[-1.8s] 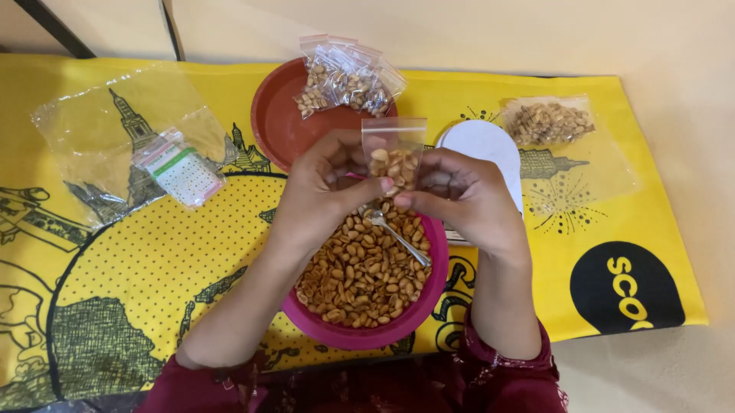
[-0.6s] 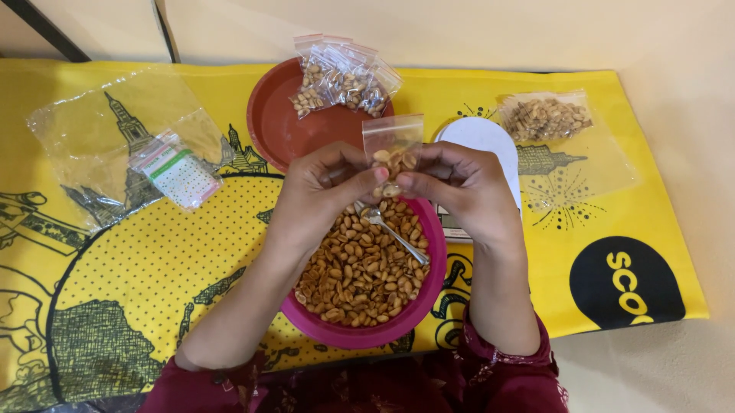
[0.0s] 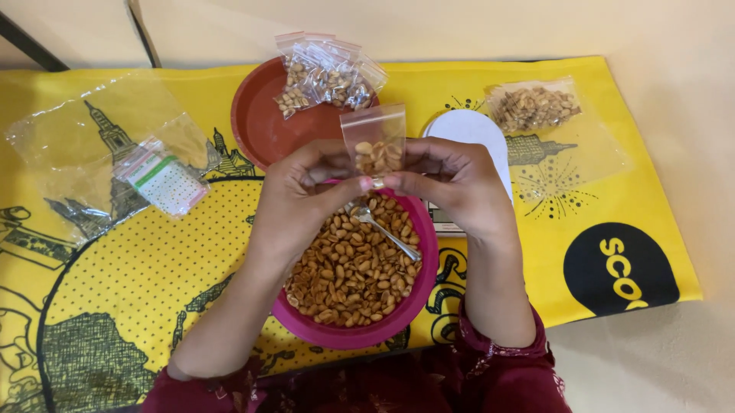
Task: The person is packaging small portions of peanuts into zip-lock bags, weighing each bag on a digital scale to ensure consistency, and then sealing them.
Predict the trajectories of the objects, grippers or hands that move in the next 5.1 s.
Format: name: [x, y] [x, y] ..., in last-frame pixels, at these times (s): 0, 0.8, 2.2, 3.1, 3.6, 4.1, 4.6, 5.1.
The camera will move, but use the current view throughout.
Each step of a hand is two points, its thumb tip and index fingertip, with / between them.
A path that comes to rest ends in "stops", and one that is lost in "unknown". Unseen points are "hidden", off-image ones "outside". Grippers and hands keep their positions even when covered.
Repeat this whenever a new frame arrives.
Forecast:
small zip-lock bag of peanuts: [376, 146] [589, 92] [563, 102] stops
small zip-lock bag of peanuts: hidden hidden hidden [369, 94] [476, 121] [471, 150] stops
left hand: [374, 186]/[361, 146] [265, 118]/[257, 100] [212, 103]/[206, 107] [43, 132]/[90, 162] [35, 137]/[87, 170] [107, 144]/[146, 174] [130, 146]/[163, 176] [127, 147]/[162, 179]
right hand: [387, 181]/[386, 153] [606, 94]/[605, 93] [656, 57]/[650, 47] [378, 95]/[376, 92] [481, 119]/[499, 105] [532, 166]/[537, 156] [552, 170]/[555, 166] [554, 170]/[556, 165]

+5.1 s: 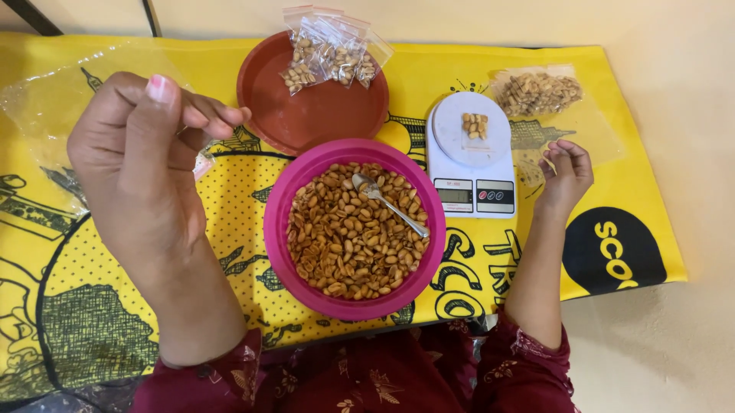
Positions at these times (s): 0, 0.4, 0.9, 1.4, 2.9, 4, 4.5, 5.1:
small zip-lock bag of peanuts: [475, 130] [475, 130] [475, 130] [477, 126] [368, 143] [385, 122] [365, 126] [331, 109]
left hand: [162, 80]/[193, 120] [164, 81]/[194, 119] [157, 82]/[189, 120] [163, 78]/[191, 116] [357, 129]/[361, 128] [353, 102]/[394, 121] [352, 114]/[355, 79] [313, 96]/[309, 72]
right hand: [555, 151]/[558, 145] [555, 150]/[557, 144] [547, 144]/[547, 141] [481, 154]/[477, 140] [369, 144]/[374, 134] [410, 114]/[407, 114] [396, 137]/[388, 111] [402, 226]/[413, 217]

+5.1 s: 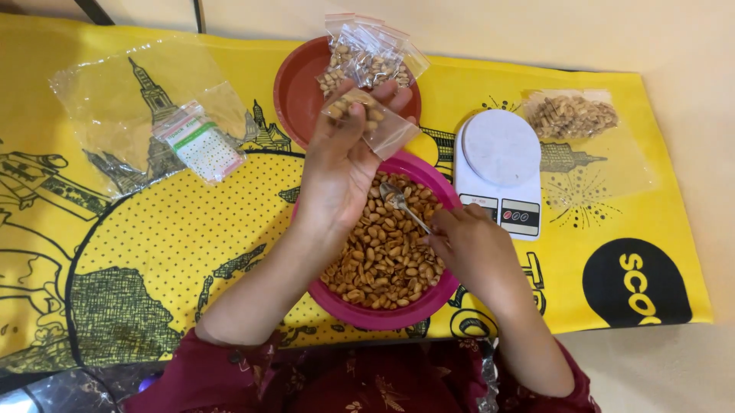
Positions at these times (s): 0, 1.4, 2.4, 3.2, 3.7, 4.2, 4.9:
small zip-lock bag of peanuts: [370, 120] [386, 148] [382, 151] [395, 159] [397, 158] [399, 159] [387, 154]
metal spoon: [411, 212] [472, 227] [452, 236] [432, 210] [433, 206] [435, 206] [440, 212]
left hand: [359, 110]/[356, 85] [366, 117]/[384, 109] [359, 120]/[380, 112] [384, 131]/[403, 106] [387, 134]/[406, 105] [392, 140]/[401, 115] [370, 129]/[378, 111]
right hand: [427, 241]/[438, 233] [499, 243]/[513, 248] [468, 250]/[480, 261] [441, 229]/[445, 226] [441, 230]/[443, 223] [443, 230]/[442, 221] [451, 236]/[451, 230]

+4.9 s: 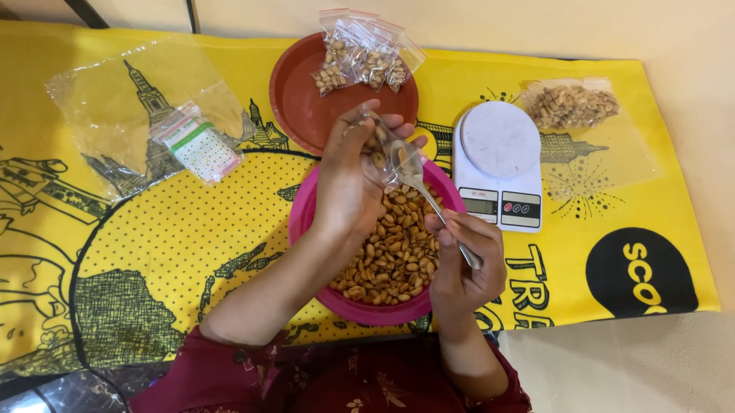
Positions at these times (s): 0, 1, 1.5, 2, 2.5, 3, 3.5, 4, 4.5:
small zip-lock bag of peanuts: [382, 149] [381, 140] [412, 168] [444, 177] [509, 141] stops
metal spoon: [435, 205] [423, 215] [428, 220] [436, 220] stops
left hand: [364, 124]/[372, 106] [353, 111]/[374, 97] [410, 154]/[415, 123] [410, 151]/[425, 133] [377, 125]/[390, 100] [373, 119]/[386, 93] [360, 115]/[384, 94] stops
right hand: [448, 229]/[448, 223] [458, 208]/[461, 194] [463, 206]/[461, 180] [454, 196]/[461, 178] [518, 143]/[519, 133] [548, 146]/[552, 142] [591, 159]/[577, 169] [596, 157]/[581, 160] [536, 152]/[536, 148]

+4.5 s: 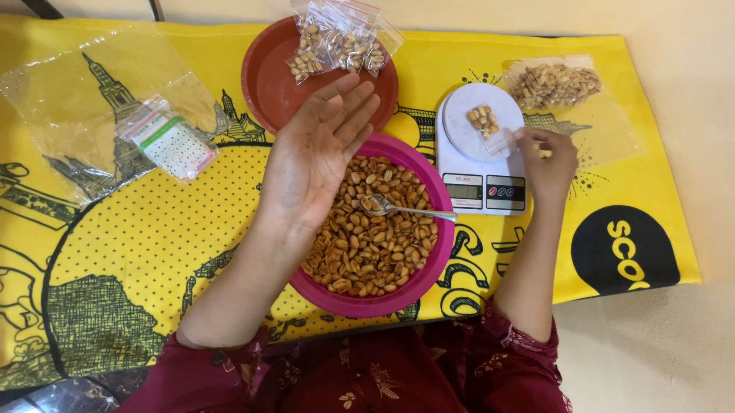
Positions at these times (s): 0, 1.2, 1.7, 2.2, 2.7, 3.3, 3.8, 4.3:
small zip-lock bag of peanuts: [488, 126] [435, 174] [400, 168] [359, 181] [373, 203] [375, 211] [377, 217] [377, 220]
metal spoon: [409, 210] [409, 210] [402, 220] [428, 225] [451, 230] [428, 232] [419, 232] [416, 229]
left hand: [332, 101]/[356, 78] [436, 206]/[456, 138] [395, 188]/[402, 162] [348, 202]/[351, 162] [358, 219]/[369, 173] [354, 222]/[373, 177] [355, 229]/[375, 181] [365, 231]/[381, 183]
right hand: [519, 134]/[520, 130] [486, 173]/[478, 145] [431, 222]/[437, 208] [488, 206]/[489, 211] [524, 228]/[527, 220] [497, 225]/[493, 214] [485, 215]/[481, 203] [475, 209]/[469, 198]

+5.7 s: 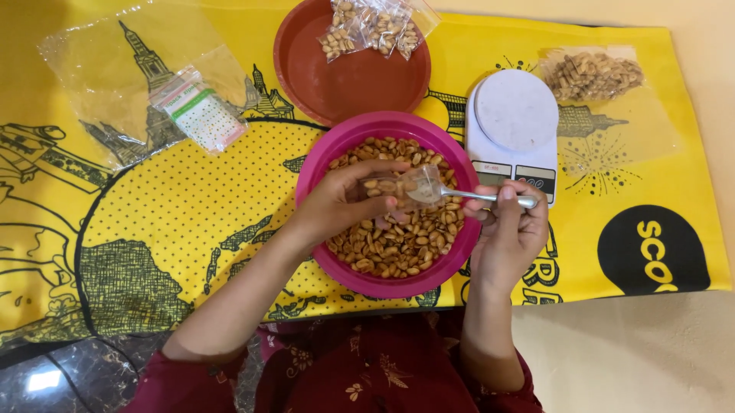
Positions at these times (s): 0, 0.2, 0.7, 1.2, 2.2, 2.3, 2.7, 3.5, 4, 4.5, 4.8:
metal spoon: [471, 195] [476, 194] [474, 202] [467, 192] [471, 192] [474, 191] [487, 189] [496, 201] stops
left hand: [398, 204]/[410, 167] [397, 203]/[408, 167] [395, 200]/[403, 171] [395, 201]/[401, 179] stops
right hand: [512, 190]/[510, 186] [521, 192]/[520, 186] [512, 199]/[514, 195] [503, 188]/[500, 183] [510, 189]/[509, 182] [512, 190]/[511, 183] [530, 190]/[529, 183] [553, 209]/[544, 200] [553, 211]/[544, 202] [551, 215]/[542, 205] [552, 215]/[543, 208]

